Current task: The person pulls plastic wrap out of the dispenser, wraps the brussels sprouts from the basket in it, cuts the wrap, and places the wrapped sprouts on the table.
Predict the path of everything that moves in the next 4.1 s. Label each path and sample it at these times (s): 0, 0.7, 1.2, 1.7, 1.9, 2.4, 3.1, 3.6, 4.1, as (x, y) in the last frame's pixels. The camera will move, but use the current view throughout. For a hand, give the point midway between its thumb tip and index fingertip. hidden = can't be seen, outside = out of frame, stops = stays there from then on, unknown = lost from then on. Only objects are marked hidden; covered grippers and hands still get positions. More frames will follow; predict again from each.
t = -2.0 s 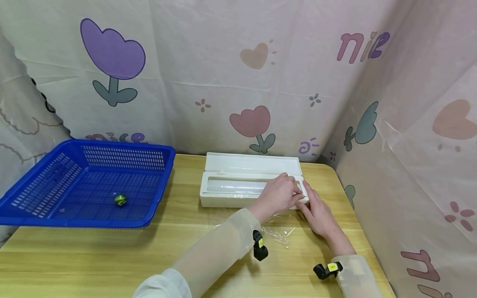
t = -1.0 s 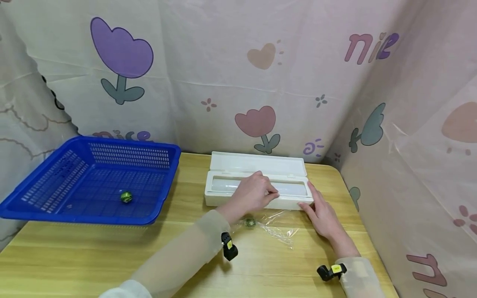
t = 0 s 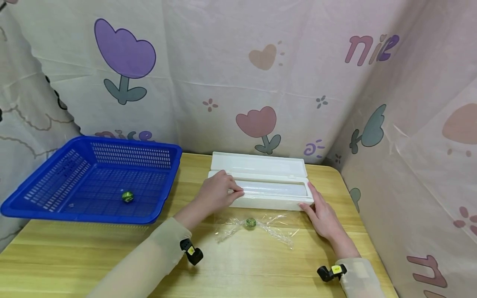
left hand: (239, 195) (215, 193) (208, 192) (215, 196) (214, 197) (213, 207) (209, 234) (210, 246) (243, 226)

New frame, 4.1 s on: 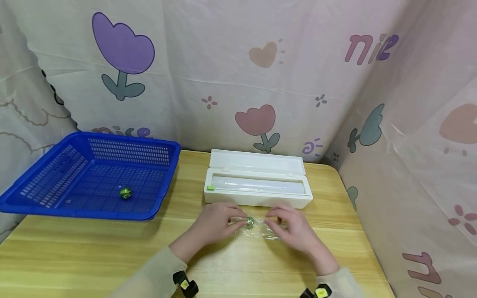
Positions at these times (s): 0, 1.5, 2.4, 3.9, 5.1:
clear plastic wrap sheet: (254, 228) (250, 225) (247, 222) (243, 219) (243, 214)
right hand: (263, 223) (245, 223) (241, 225) (242, 237) (242, 229)

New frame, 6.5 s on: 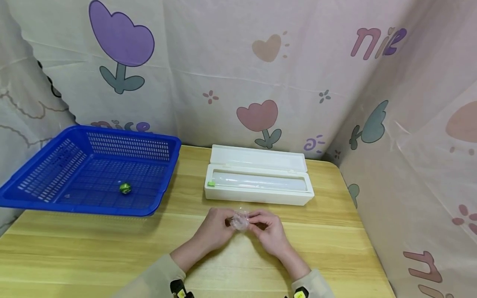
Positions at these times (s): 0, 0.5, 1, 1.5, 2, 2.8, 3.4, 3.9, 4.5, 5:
brussels sprout: (239, 223) (238, 222) (244, 228) (244, 231) (243, 233) (240, 239) (241, 243) (242, 245) (245, 239) (244, 238)
clear plastic wrap sheet: (240, 219) (240, 217) (245, 219) (247, 219) (245, 221) (242, 232) (242, 240) (242, 242) (245, 237) (244, 236)
left hand: (237, 226) (241, 228) (240, 227) (242, 229) (239, 233) (238, 229) (240, 237) (239, 243) (242, 236) (242, 233)
right hand: (241, 227) (240, 227) (242, 227) (242, 225) (240, 225) (236, 239) (239, 240) (237, 239) (238, 233) (241, 231)

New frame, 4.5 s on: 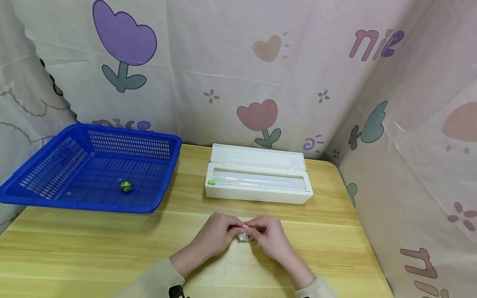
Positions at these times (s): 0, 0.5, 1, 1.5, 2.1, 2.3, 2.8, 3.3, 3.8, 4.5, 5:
brussels sprout: (244, 237) (244, 236) (245, 233) (246, 229) (246, 223) (246, 222) (245, 222) (244, 219) (245, 218) (246, 219) (261, 219)
clear plastic wrap sheet: (244, 235) (244, 234) (245, 231) (246, 227) (247, 223) (247, 222) (246, 221) (246, 218) (246, 218) (247, 219) (262, 219)
left hand: (242, 233) (241, 231) (242, 229) (242, 230) (240, 223) (239, 222) (240, 221) (244, 227) (241, 226) (243, 220) (237, 221)
right hand: (238, 231) (241, 229) (242, 229) (242, 230) (240, 227) (240, 223) (237, 228) (239, 225) (241, 225) (238, 223) (255, 221)

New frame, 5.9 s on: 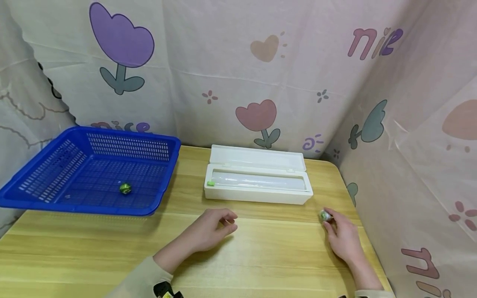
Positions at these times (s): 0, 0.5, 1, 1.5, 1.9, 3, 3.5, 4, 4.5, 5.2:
right hand: (323, 218) (331, 218) (332, 217) (332, 218) (332, 218) (327, 217) (330, 218) (330, 217) (330, 215) (318, 201)

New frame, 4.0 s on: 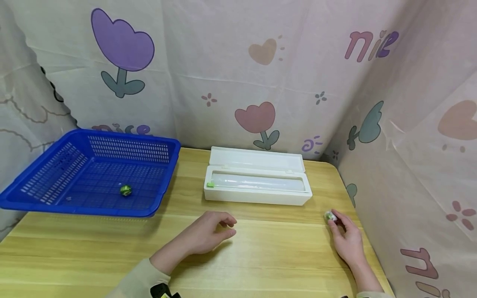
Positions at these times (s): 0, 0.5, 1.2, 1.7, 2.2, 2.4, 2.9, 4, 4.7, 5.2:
right hand: (329, 218) (329, 216) (317, 202) (293, 188) (287, 186) (287, 184) (291, 179) (297, 174) (298, 175) (303, 170)

